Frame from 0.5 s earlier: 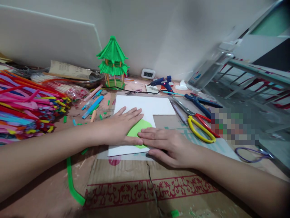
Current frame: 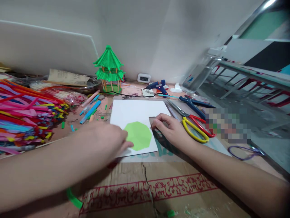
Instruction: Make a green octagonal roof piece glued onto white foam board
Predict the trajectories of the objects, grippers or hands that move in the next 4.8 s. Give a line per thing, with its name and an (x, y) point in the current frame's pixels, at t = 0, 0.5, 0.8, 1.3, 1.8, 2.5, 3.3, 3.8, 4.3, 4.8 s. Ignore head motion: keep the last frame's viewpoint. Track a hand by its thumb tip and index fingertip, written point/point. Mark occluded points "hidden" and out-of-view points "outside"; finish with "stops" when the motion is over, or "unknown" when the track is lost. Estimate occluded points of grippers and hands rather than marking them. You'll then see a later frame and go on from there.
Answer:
white foam board with green paper octagon: (137, 129) (144, 112) (153, 103) (149, 113) (151, 117) (149, 117) (145, 115) (146, 108) (149, 105) (132, 75)
left hand: (127, 141)/(116, 146) (125, 110)/(116, 80) (129, 97)/(120, 74) (139, 117)/(134, 101) (141, 123)/(139, 110) (139, 121)/(131, 105) (135, 117)/(129, 78) (140, 141)/(153, 130) (137, 102)/(132, 97) (103, 69)/(106, 68)
right hand: (153, 120)/(154, 126) (157, 117)/(162, 108) (158, 115)/(155, 107) (155, 126)/(150, 117) (154, 130)/(152, 122) (155, 135)/(150, 122) (151, 133)/(148, 115) (156, 125)/(152, 113) (163, 121)/(153, 104) (186, 119)/(181, 111)

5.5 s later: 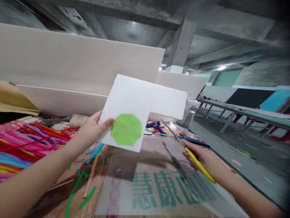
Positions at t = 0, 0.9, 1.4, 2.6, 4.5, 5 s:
white foam board with green paper octagon: (127, 124) (130, 146) (129, 148) (138, 142) (144, 160) (145, 162)
scissors with yellow and red handles: (187, 150) (179, 179) (180, 182) (182, 175) (181, 178) (181, 173)
left hand: (117, 118)/(114, 116) (122, 137)/(121, 132) (122, 139)/(120, 132) (133, 145)/(132, 146) (140, 162)/(139, 163) (140, 166)/(139, 172)
right hand: (184, 153)/(179, 144) (175, 186)/(167, 180) (178, 188)/(167, 184) (187, 175)/(165, 175) (177, 176)/(173, 183) (177, 168)/(174, 176)

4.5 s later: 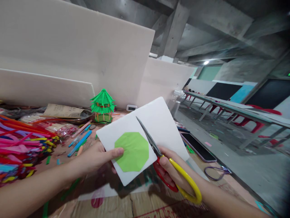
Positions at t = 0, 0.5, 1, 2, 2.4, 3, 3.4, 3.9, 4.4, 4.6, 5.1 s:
white foam board with green paper octagon: (130, 147) (131, 149) (129, 151) (126, 136) (124, 143) (128, 142) (122, 136) (120, 130) (110, 116) stops
scissors with yellow and red handles: (163, 159) (163, 155) (155, 140) (160, 133) (150, 141) (153, 136) (156, 136) (154, 139) (149, 150) stops
large white foam offcut: hidden (162, 126) (171, 146) stops
left hand: (125, 149)/(125, 150) (126, 153)/(125, 158) (125, 155)/(124, 152) (121, 135)/(119, 135) (128, 146)/(121, 135) (127, 144)/(127, 139) (114, 129)/(118, 126) (120, 130)/(120, 125) (109, 120)/(103, 113) stops
right hand: (159, 158)/(156, 164) (159, 151)/(157, 158) (151, 135)/(150, 146) (144, 138)/(145, 126) (134, 147)/(136, 137) (141, 138)/(139, 132) (145, 135)/(143, 132) (144, 138)/(141, 136) (143, 159)/(137, 147) (142, 161)/(136, 148) (142, 158)/(136, 148)

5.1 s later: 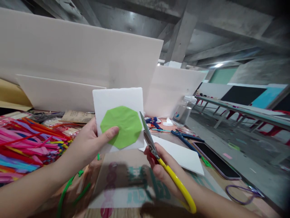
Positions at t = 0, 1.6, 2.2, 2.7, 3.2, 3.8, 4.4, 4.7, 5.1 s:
white foam board with green paper octagon: (120, 122) (123, 126) (96, 98) (126, 139) (142, 168) (146, 184) (147, 186) (147, 190) (145, 186)
scissors with yellow and red handles: (159, 160) (161, 159) (152, 159) (145, 170) (154, 153) stops
left hand: (119, 127)/(114, 121) (125, 132)/(119, 127) (97, 99)/(102, 98) (123, 133)/(127, 127) (128, 135)/(130, 145) (134, 170)/(140, 168) (135, 160)/(141, 160) (136, 161)/(141, 164) (136, 154)/(137, 157)
right hand: (154, 169)/(146, 157) (165, 174)/(149, 156) (140, 164)/(143, 154) (149, 161)/(149, 146) (158, 149)/(153, 160) (152, 157)/(154, 167) (153, 156)/(153, 160) (154, 156)/(155, 163) (153, 153)/(151, 155)

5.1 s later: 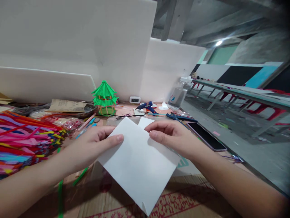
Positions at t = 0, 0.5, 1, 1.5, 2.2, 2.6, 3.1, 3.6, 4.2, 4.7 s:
white foam board with green paper octagon: (138, 163) (135, 149) (134, 142) (128, 128) (134, 129) (111, 103) (96, 93) (106, 104) (115, 112) (121, 118)
scissors with yellow and red handles: (146, 133) (146, 133) (146, 133) (146, 133) (146, 133) (137, 147) (139, 143) (153, 136) stops
left hand: (127, 136)/(131, 139) (123, 132)/(126, 128) (120, 130)/(123, 128) (104, 145)/(114, 146) (125, 137)/(117, 105) (108, 109)/(107, 106) (92, 100)/(91, 96) (104, 107)/(102, 104) (115, 116)/(111, 113) (115, 121)/(114, 114)
right hand: (145, 133)/(144, 136) (146, 132)/(146, 136) (147, 131)/(147, 135) (172, 119)/(177, 103) (150, 125)/(148, 126) (147, 154)/(137, 139) (143, 149)/(134, 140) (153, 147)/(139, 132) (150, 137)/(143, 135) (156, 139)/(141, 135)

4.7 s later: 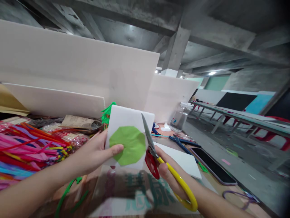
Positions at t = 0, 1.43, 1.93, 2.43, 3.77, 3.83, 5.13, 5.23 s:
white foam board with green paper octagon: (129, 139) (126, 144) (120, 144) (124, 156) (127, 139) (123, 133) (125, 140) (127, 141)
scissors with yellow and red handles: (159, 159) (159, 161) (157, 160) (156, 160) (165, 148) (162, 149) (155, 157) (156, 156)
small angled white foam scrap: hidden hidden (145, 130) (142, 133) (136, 154) stops
left hand: (125, 142)/(123, 135) (118, 142)/(125, 128) (115, 140)/(123, 124) (121, 147)/(128, 133) (125, 137)/(124, 137) (122, 132)/(121, 133) (124, 139)/(123, 140) (126, 141)/(124, 144)
right hand: (162, 164)/(146, 158) (168, 166)/(146, 161) (154, 159)/(148, 162) (155, 155)/(146, 161) (155, 148)/(151, 142) (155, 150)/(150, 143) (155, 157)/(146, 156) (156, 157)/(147, 157)

